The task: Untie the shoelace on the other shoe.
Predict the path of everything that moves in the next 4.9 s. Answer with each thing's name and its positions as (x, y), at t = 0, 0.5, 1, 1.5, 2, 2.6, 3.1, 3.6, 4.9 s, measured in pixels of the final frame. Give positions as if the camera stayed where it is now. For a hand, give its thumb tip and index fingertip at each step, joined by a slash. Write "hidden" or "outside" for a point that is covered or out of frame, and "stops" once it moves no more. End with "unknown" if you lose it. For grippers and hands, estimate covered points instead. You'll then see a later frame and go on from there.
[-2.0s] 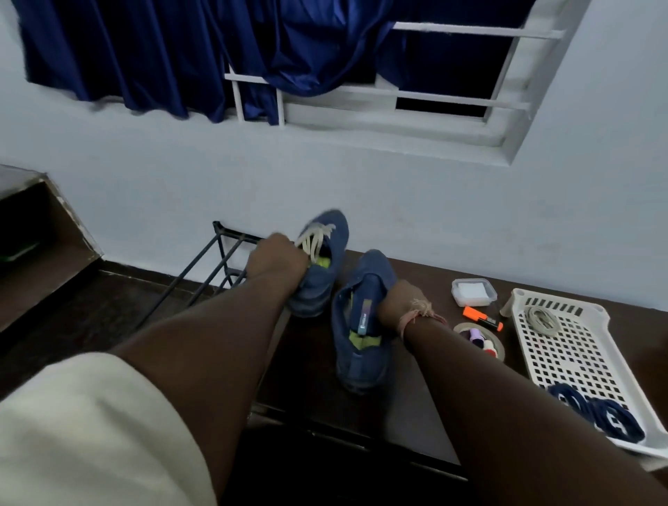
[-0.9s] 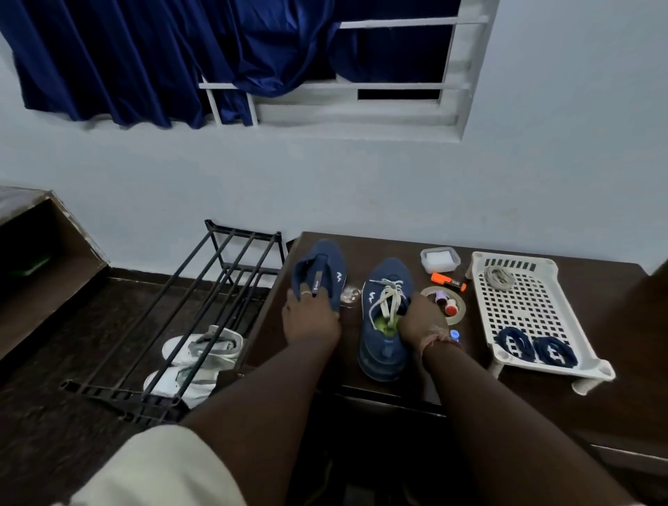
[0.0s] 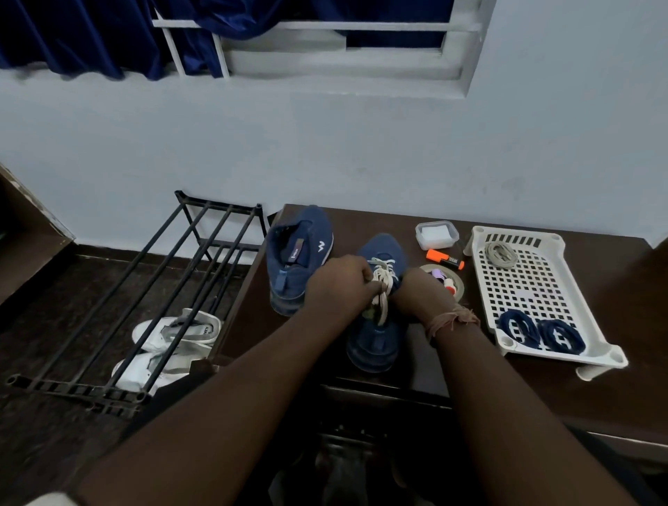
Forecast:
white shoelace: (381, 282) (384, 280) (377, 278) (367, 237) (354, 265) (374, 268) (383, 215) (384, 267) (387, 278)
left hand: (381, 284)/(365, 288) (363, 275)/(360, 284) (360, 259)/(349, 267) (319, 184)/(328, 187) (328, 231)/(341, 223) (368, 272)/(360, 274) (340, 239)/(349, 243) (382, 299)/(354, 273) (381, 276)/(381, 276)
right hand: (398, 293)/(400, 293) (398, 303)/(400, 298) (403, 304)/(405, 289) (397, 302)/(397, 296) (388, 282)/(388, 276) (378, 245)/(383, 263) (413, 188)/(406, 211) (390, 299)/(387, 262) (393, 292)/(397, 293)

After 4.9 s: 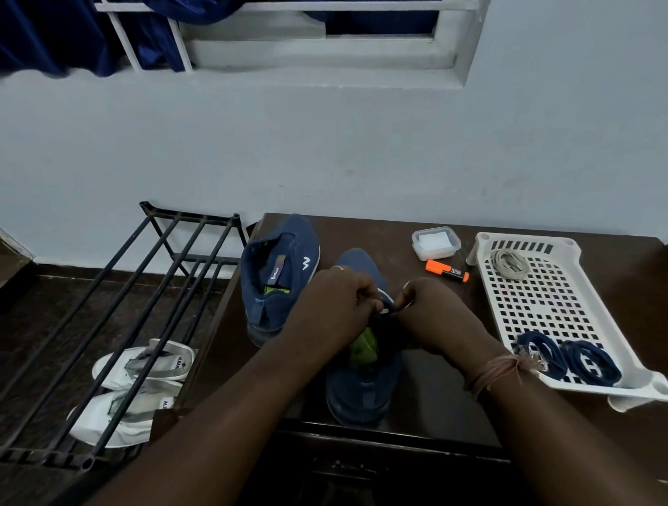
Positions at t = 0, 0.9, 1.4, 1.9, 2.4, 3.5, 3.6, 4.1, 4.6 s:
white shoelace: (384, 302) (387, 303) (359, 299) (363, 293) (363, 302) (363, 300) (359, 307) (346, 306) (351, 302)
left hand: (378, 300)/(377, 299) (388, 305)/(377, 299) (360, 245)/(359, 255) (377, 234)/(384, 255) (327, 277)/(336, 279) (330, 314)/(327, 311) (333, 314)/(329, 311) (329, 312)/(333, 308) (331, 314)/(335, 309)
right hand: (392, 316)/(397, 318) (394, 324)/(401, 320) (399, 323)/(405, 311) (393, 319)/(402, 306) (420, 265)/(418, 248) (355, 266)/(377, 294) (342, 288)/(362, 302) (345, 302)/(344, 310) (347, 310)/(349, 300)

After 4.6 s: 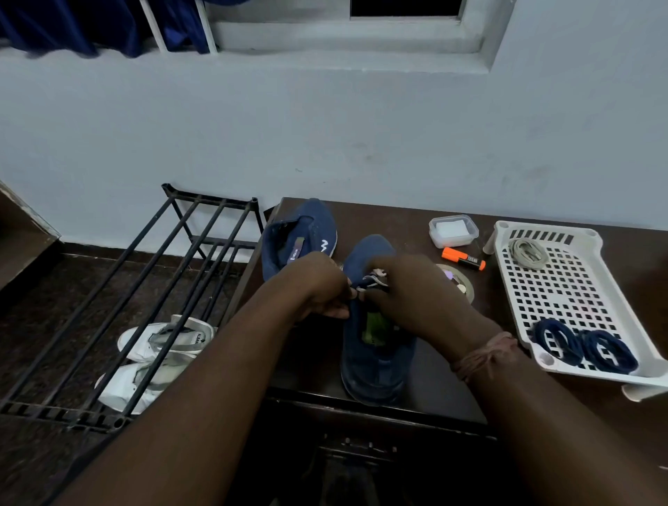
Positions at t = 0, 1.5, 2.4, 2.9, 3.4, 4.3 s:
white shoelace: (371, 282) (383, 284) (388, 286) (378, 286) (380, 295) (426, 249)
left hand: (350, 294)/(353, 289) (366, 288)/(371, 284) (363, 270)/(368, 278) (365, 258)/(352, 264) (358, 282)/(359, 285) (350, 281)/(350, 285)
right hand: (366, 289)/(368, 280) (411, 301)/(415, 297) (413, 307)/(415, 308) (381, 303)/(399, 308) (394, 292)/(388, 291) (522, 139)/(505, 200)

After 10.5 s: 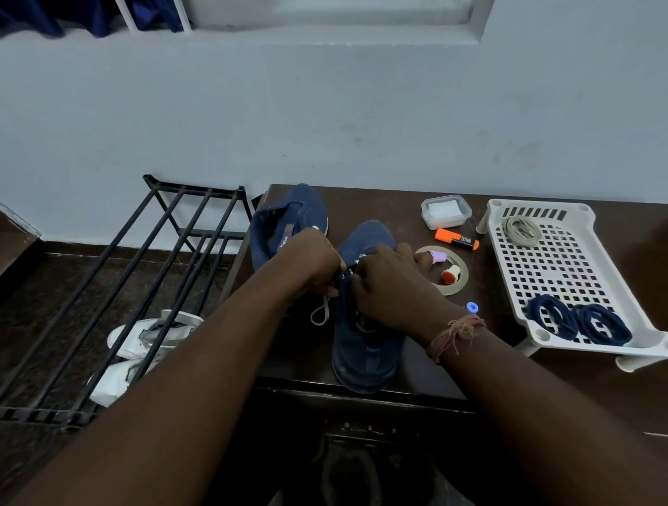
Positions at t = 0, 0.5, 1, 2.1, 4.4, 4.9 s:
white shoelace: (354, 276) (373, 268) (378, 263) (371, 254) (388, 275) (368, 265)
left hand: (340, 266)/(339, 267) (340, 270)/(337, 274) (341, 271)/(339, 273) (339, 269)/(338, 266) (377, 267)/(362, 256) (335, 191)/(338, 202)
right hand: (354, 277)/(368, 288) (371, 198)/(372, 247) (380, 195)/(380, 240) (399, 184)/(396, 219) unknown

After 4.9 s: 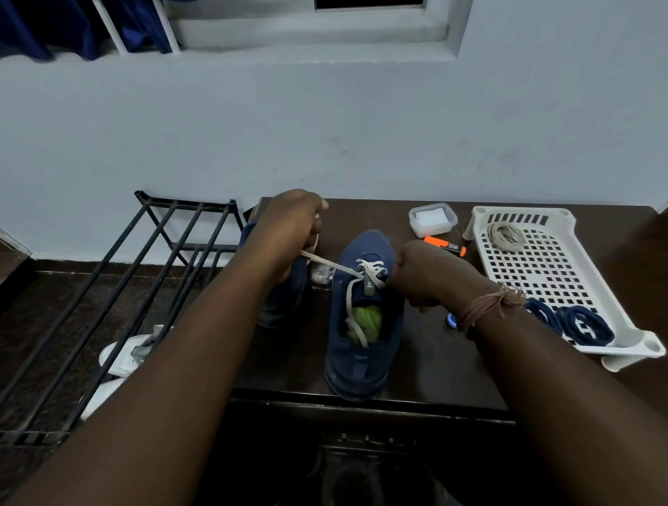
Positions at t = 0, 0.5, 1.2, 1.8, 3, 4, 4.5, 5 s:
white shoelace: (355, 274) (350, 274) (360, 279) (361, 280) (367, 268) (366, 270) (385, 273) (365, 266)
left hand: (321, 203)/(324, 215) (353, 230)/(330, 246) (350, 270)/(341, 280) (341, 268)/(339, 272) (332, 282)/(332, 277) (340, 266)/(338, 272) (374, 272)/(379, 263) (335, 245)/(335, 240)
right hand: (394, 282)/(402, 287) (380, 286)/(370, 272) (370, 275)/(375, 261) (367, 290)/(365, 266) (381, 242)/(376, 251) (390, 267)/(393, 272) (405, 273)/(402, 278) (397, 269)/(401, 272)

